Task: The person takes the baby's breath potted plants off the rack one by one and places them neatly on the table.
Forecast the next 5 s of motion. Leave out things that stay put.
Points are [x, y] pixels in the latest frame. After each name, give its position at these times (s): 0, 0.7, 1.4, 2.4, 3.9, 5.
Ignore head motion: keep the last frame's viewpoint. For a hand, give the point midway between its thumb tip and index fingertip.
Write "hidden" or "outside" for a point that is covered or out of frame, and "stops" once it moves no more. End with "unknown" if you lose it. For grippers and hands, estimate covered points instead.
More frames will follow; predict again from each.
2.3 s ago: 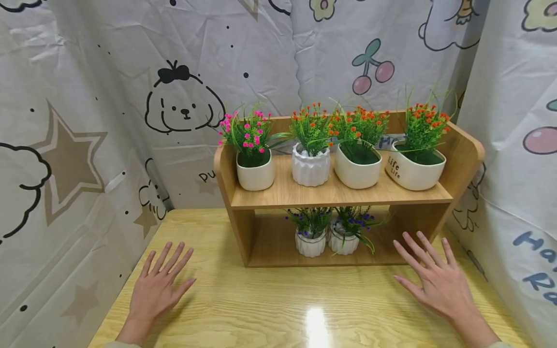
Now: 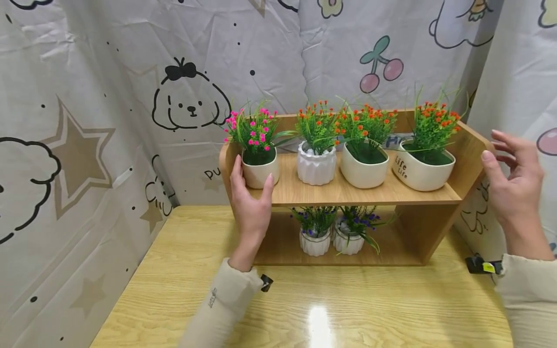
pink flowers in smooth white pot: [259, 156] [262, 154] [266, 153] [267, 157] [231, 211] [195, 215]
left hand: [256, 165] [260, 161] [264, 155] [267, 160] [234, 220] [202, 221]

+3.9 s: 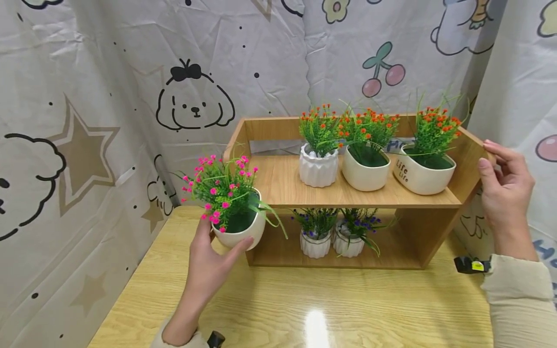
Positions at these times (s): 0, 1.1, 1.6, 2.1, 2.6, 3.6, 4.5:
pink flowers in smooth white pot: [233, 211] [198, 214] [213, 219] [221, 222] [224, 223] [225, 228] [225, 229]
left hand: [237, 220] [204, 221] [216, 224] [222, 227] [226, 227] [228, 233] [228, 234]

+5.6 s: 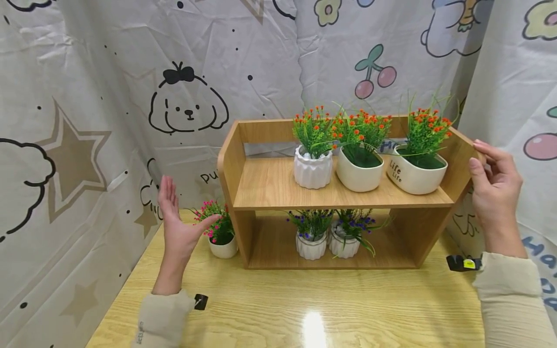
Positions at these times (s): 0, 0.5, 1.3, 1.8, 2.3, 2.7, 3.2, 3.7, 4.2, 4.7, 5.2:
orange flowers in ribbed white pot: [313, 155] [313, 155] [313, 154] [313, 155] [313, 154] [315, 156] [309, 159] [301, 172] [281, 193] [242, 221] [183, 245]
left hand: [195, 197] [268, 184] [307, 157] [311, 160] [310, 160] [312, 162] [307, 163] [300, 178] [281, 202] [243, 230] [188, 248]

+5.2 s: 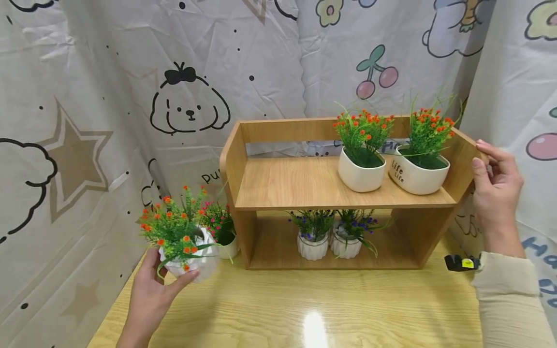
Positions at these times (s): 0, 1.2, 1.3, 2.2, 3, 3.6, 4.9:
orange flowers in ribbed white pot: [184, 246] [162, 236] [165, 235] [178, 237] [185, 235] stops
left hand: [189, 249] [168, 238] [170, 238] [180, 240] [186, 239] stops

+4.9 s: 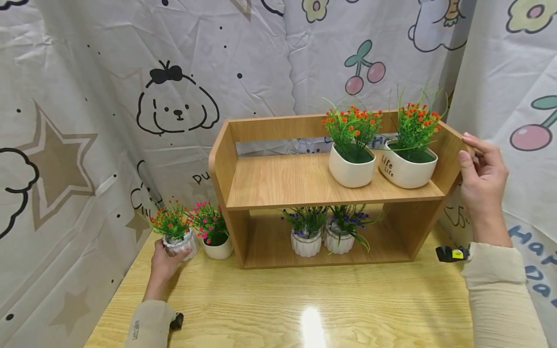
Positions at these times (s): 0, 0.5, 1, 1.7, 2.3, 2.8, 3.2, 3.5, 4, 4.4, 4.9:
left hand: [180, 241] [175, 241] [147, 225] [219, 210] [290, 175] [328, 155] [336, 152] [340, 154] [343, 156] [342, 157] [346, 158]

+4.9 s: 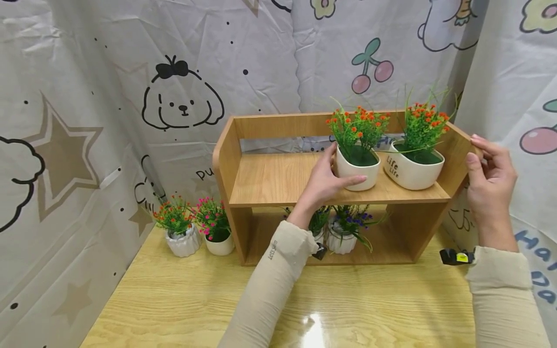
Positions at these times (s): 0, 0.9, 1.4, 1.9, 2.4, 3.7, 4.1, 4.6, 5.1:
orange flowers in oval white pot: [358, 154] [349, 155] [333, 163] [322, 170] [303, 182] [197, 240] [183, 248] [183, 253] [190, 259]
left hand: [351, 158] [344, 161] [330, 170] [318, 177] [298, 191] [200, 248] [186, 253] [186, 258] [190, 265]

